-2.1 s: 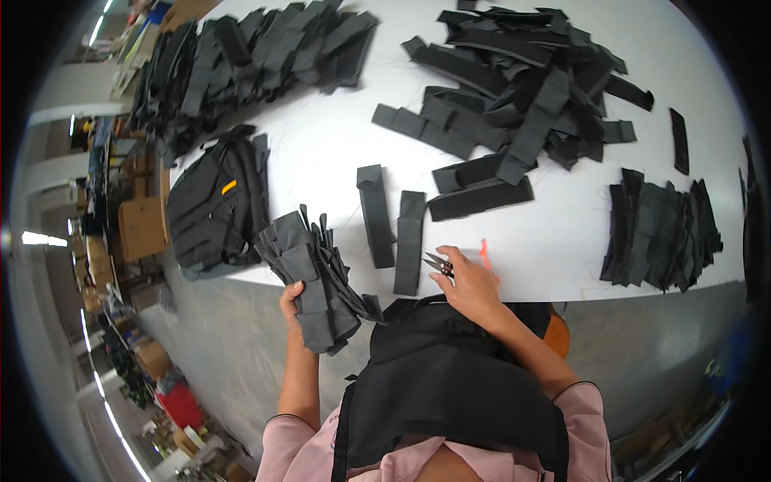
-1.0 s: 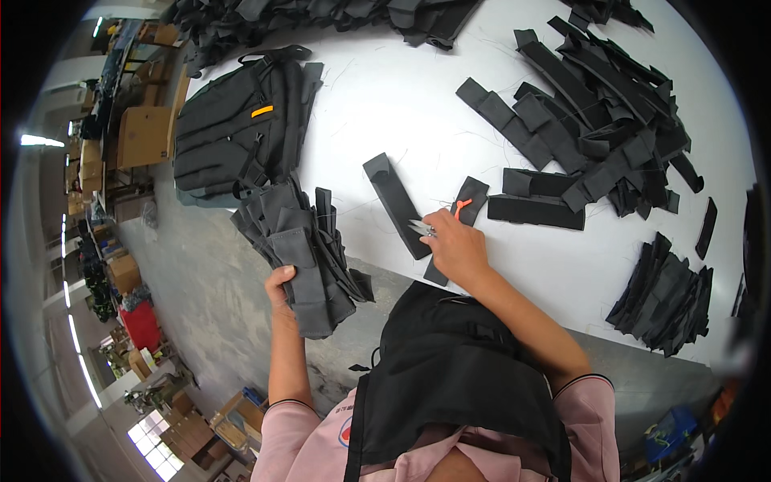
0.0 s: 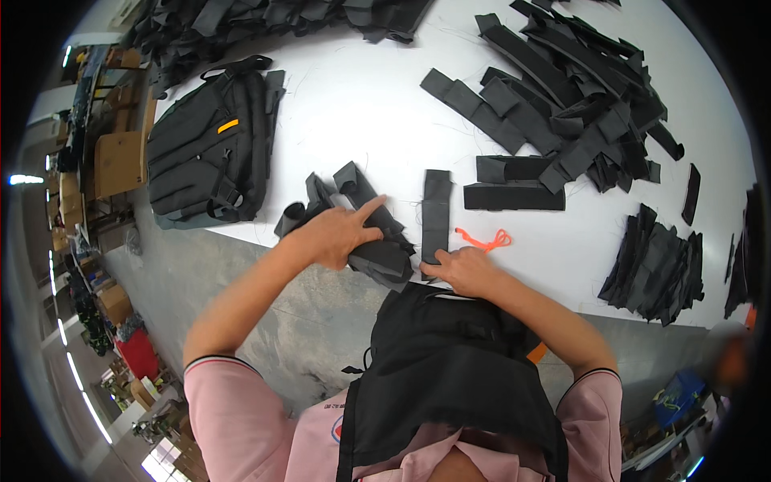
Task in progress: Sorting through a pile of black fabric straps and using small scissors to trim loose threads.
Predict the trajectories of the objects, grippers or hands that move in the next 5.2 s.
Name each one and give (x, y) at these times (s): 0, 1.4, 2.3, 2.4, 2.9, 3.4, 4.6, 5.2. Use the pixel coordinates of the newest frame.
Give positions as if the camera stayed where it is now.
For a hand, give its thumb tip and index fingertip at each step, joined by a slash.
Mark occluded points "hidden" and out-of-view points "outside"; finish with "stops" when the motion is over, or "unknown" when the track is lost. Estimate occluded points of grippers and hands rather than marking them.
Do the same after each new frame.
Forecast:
small scissors with orange cord: (430, 278) (490, 248) (494, 267) (498, 263) (600, 294) (649, 337) (606, 312) (566, 218)
bundle of black straps: (352, 239) (361, 279) (403, 254) (407, 253) (496, 228) (652, 272) (647, 255) (647, 255)
black fabric strap: (435, 223) (395, 217) (435, 235) (437, 231) (590, 222) (677, 285) hidden hidden
left hand: (342, 253)/(378, 235) (345, 294)/(378, 268) (391, 265)/(425, 255) (398, 261)/(434, 253) (483, 255)/(487, 220) (659, 281)/(645, 245) (605, 250)/(608, 236) (499, 219)/(518, 172)
right hand: (445, 273)/(426, 267) (479, 253)/(488, 240) (478, 268)/(485, 248) (480, 264)/(489, 251) (598, 282)/(593, 294) (655, 326)/(651, 323) (606, 298)/(601, 292) (555, 212)/(549, 207)

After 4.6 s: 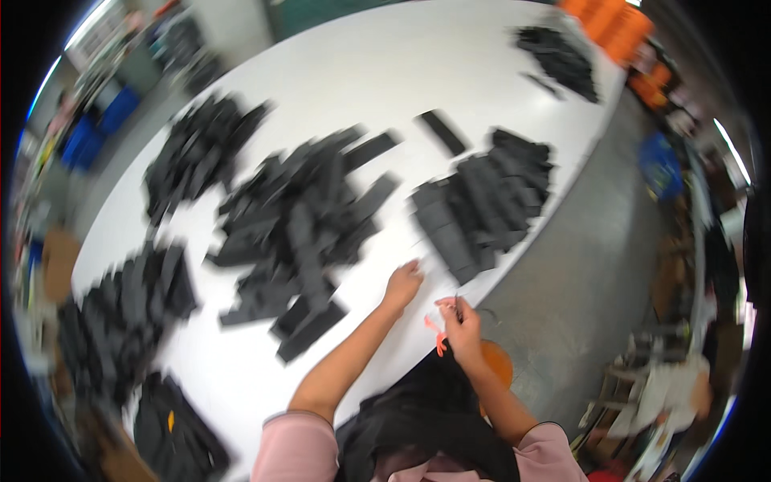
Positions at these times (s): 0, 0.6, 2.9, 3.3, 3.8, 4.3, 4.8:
small scissors with orange cord: (458, 311) (359, 305) hidden hidden hidden (352, 321) (334, 338)
tangled heap of black straps: (301, 229) (301, 229) (278, 260) (301, 247) stops
bundle of black straps: hidden hidden (66, 301) (260, 376) (254, 388) (250, 385) (271, 398)
black fabric strap: hidden hidden hidden (256, 369) (262, 374) (257, 368) (255, 391)
left hand: (420, 275)/(416, 261) (332, 350)/(311, 314) (43, 219)/(58, 223) (244, 365)/(256, 357) (242, 385)/(247, 370) (239, 386)/(249, 374) (273, 402)/(237, 396)
right hand: (443, 308)/(438, 308) (345, 313)/(344, 312) unknown

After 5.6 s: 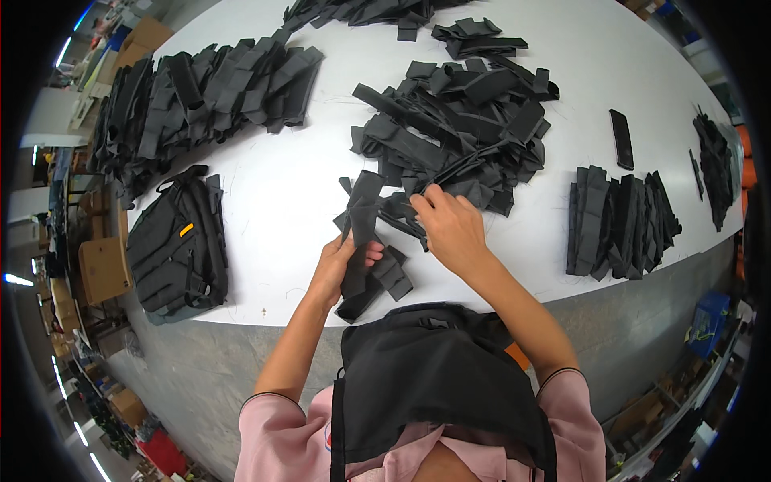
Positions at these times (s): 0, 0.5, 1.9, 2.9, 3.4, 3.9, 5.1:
small scissors with orange cord: hidden hidden (350, 262) (382, 276) (397, 284) (349, 278) (284, 264)
bundle of black straps: (359, 235) (343, 233) (275, 254) (313, 280) (324, 270) (306, 274) (270, 313)
black fabric strap: (384, 265) (384, 265) (318, 240) (311, 272) hidden hidden hidden
black fabric strap: hidden hidden (349, 221) (349, 221) (349, 221) (336, 231) (264, 267)
left hand: (352, 226)/(372, 240) (339, 234)/(355, 227) (273, 250)/(288, 247) (306, 266)/(323, 266) (342, 287)/(331, 274) (321, 289)/(313, 274) (276, 309)/(283, 304)
right hand: (422, 215)/(418, 204) (403, 219)/(401, 202) (357, 270)/(354, 258) (357, 256)/(343, 251) (393, 286)/(385, 269) (362, 279)/(355, 271) (295, 265)/(287, 257)

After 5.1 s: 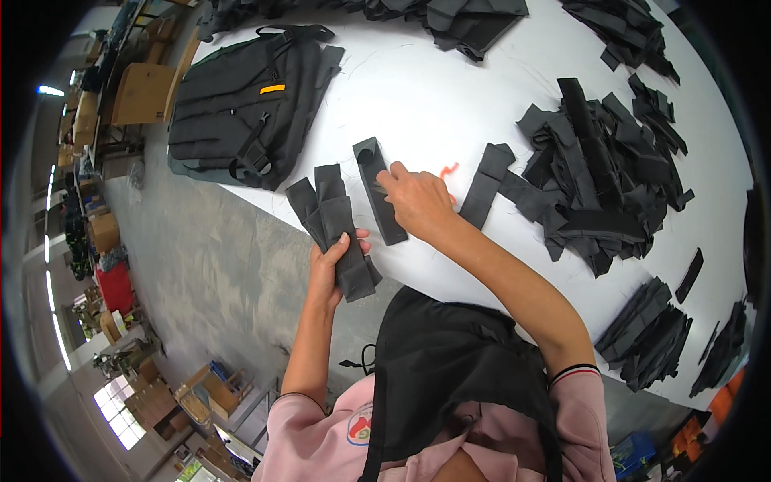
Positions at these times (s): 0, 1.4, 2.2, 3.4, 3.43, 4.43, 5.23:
small scissors with orange cord: (382, 189) (455, 251) (487, 201) (460, 266) (457, 262) (443, 246) (484, 229)
bundle of black straps: (335, 231) (374, 204) (406, 210) (378, 229) (377, 227) (370, 227) (389, 226)
black fabric strap: (483, 190) (483, 190) (475, 198) (398, 227) (397, 225) (394, 226) hidden
left hand: (348, 233)/(355, 229) (372, 199)/(379, 192) (411, 201)/(420, 198) (392, 242)/(380, 220) (391, 241)/(379, 219) (384, 240)/(377, 221) (396, 239)/(401, 220)
right hand: (393, 197)/(391, 184) (453, 262)/(456, 242) (473, 205)/(492, 201) (465, 278)/(465, 260) (463, 276)/(464, 260) (452, 258)/(451, 251) (499, 235)/(500, 215)

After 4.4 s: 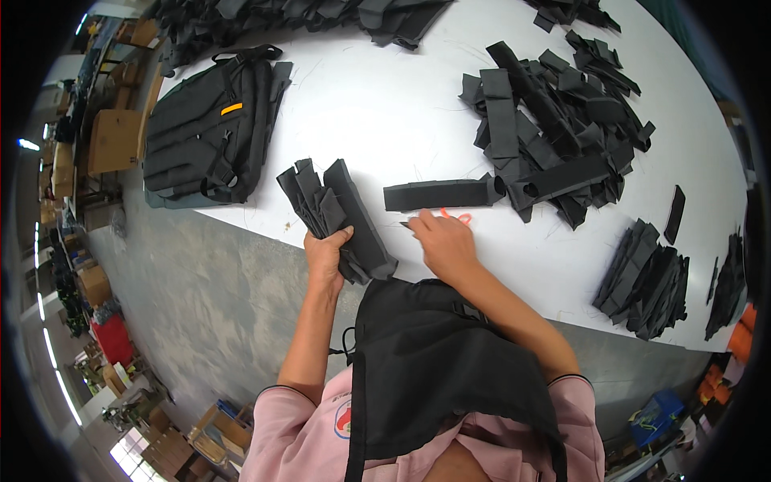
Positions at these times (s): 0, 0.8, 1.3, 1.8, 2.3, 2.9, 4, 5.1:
small scissors with orange cord: (408, 225) (448, 204) (442, 207) (435, 210) (428, 214) (443, 219) (443, 184) (429, 213)
bundle of black straps: (335, 221) (353, 216) (391, 199) (384, 202) (371, 203) (348, 207) (377, 231) (349, 191)
black fabric strap: (441, 194) (437, 195) (416, 205) hidden hidden hidden hidden hidden
black fabric strap: (501, 122) (501, 122) (501, 122) (460, 158) (457, 153) (449, 153) (415, 167) hidden
left hand: (350, 230)/(341, 214) (361, 226)/(365, 209) (400, 211)/(414, 187) (395, 215)/(397, 190) (386, 220)/(389, 194) (361, 221)/(364, 198) (377, 252)/(398, 206) (350, 210)/(374, 176)
right hand: (420, 236)/(417, 229) (465, 207)/(461, 187) (415, 237)/(420, 221) (455, 220)/(454, 207) (445, 226)/(439, 219) (452, 227)/(452, 218) (424, 180)/(424, 167) (441, 222)/(436, 209)

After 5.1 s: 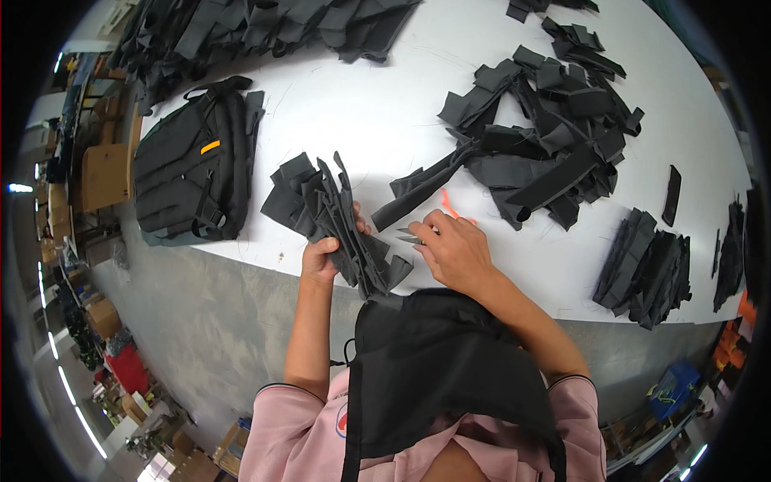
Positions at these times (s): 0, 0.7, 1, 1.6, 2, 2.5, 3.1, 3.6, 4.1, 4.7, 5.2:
small scissors with orange cord: (412, 237) (429, 242) (465, 210) (452, 214) (446, 207) hidden hidden (408, 274) (395, 241) (387, 249) (461, 232)
bundle of black straps: (331, 224) (307, 248) (343, 214) (347, 236) (380, 219) (394, 178) (377, 197) (327, 237) (334, 243) (319, 254) (314, 255)
black fabric strap: (418, 193) (428, 199) (456, 199) (419, 182) (420, 181) hidden hidden hidden hidden hidden hidden
black fabric strap: hidden hidden hidden hidden hidden hidden hidden (431, 175) (403, 196) (396, 201) (411, 199)
left hand: (334, 245)/(354, 204) (307, 273)/(318, 222) (350, 234)/(357, 189) (345, 252)/(359, 208) (368, 220)/(396, 198) (390, 185)/(401, 168) (364, 202)/(398, 166) (319, 250)/(354, 210) (321, 256)/(356, 218) (314, 271)/(342, 231) (308, 271)/(333, 231)
right hand: (425, 245)/(419, 234) (435, 252)/(437, 239) (452, 203)/(474, 189) (438, 217)/(444, 211) (428, 203)/(432, 194) (466, 235)/(459, 220) (461, 232)/(433, 219) (419, 267)/(387, 251) (417, 246)/(397, 233) (403, 253)/(395, 245) (446, 242)/(455, 229)

